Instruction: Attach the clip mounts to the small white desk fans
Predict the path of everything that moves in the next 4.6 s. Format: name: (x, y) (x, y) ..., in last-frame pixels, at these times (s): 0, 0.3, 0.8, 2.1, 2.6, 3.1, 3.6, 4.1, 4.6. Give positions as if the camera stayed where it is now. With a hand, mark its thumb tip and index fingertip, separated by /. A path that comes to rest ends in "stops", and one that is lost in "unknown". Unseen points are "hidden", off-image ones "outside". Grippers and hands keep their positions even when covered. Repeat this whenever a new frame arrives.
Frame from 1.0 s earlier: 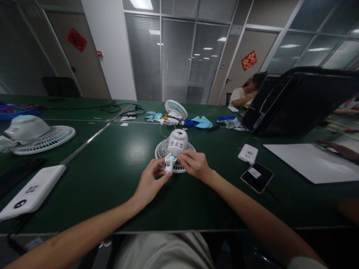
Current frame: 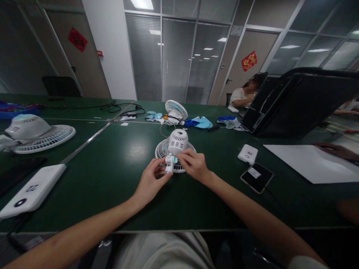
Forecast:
small white desk fan: (178, 147) (178, 147) (175, 146) (116, 123) (115, 123) (119, 123) (165, 135) (193, 152) (192, 152)
white plastic clip mount: (169, 164) (168, 163) (156, 148) (108, 127) (109, 137) (111, 132) (153, 142) (173, 160) (164, 172)
light blue screw knob: (175, 160) (171, 159) (157, 145) (113, 126) (126, 139) (140, 145) (156, 152) (173, 176) hidden
left hand: (171, 173)/(169, 160) (169, 173)/(166, 160) (162, 148)/(163, 146) (116, 129)/(114, 123) (106, 129)/(101, 131) (115, 130)/(113, 131) (158, 142)/(156, 143) (175, 162)/(173, 165) (168, 176)/(168, 166)
right hand: (181, 160)/(176, 157) (179, 163)/(175, 160) (188, 154)/(184, 149) (207, 147)/(207, 144) (207, 147)/(207, 143) (207, 147)/(207, 143) (206, 146)/(202, 143) (177, 178)/(175, 174) (174, 181)/(174, 173)

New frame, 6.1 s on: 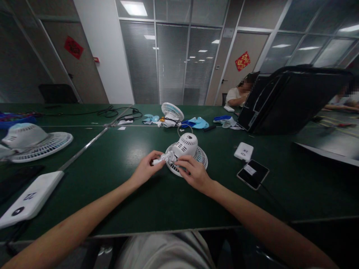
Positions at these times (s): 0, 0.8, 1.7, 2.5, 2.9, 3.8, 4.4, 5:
white plastic clip mount: (161, 159) (167, 160) (172, 165) stops
left hand: (165, 161)/(165, 157) (164, 160)/(168, 158) (169, 166)/(172, 162) (173, 173)/(173, 163) stops

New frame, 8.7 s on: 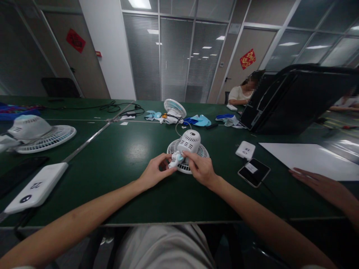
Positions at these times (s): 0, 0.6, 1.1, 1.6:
right hand: (191, 161)/(184, 153) (189, 167)/(180, 159) (191, 161)/(183, 152) (190, 163)/(183, 154)

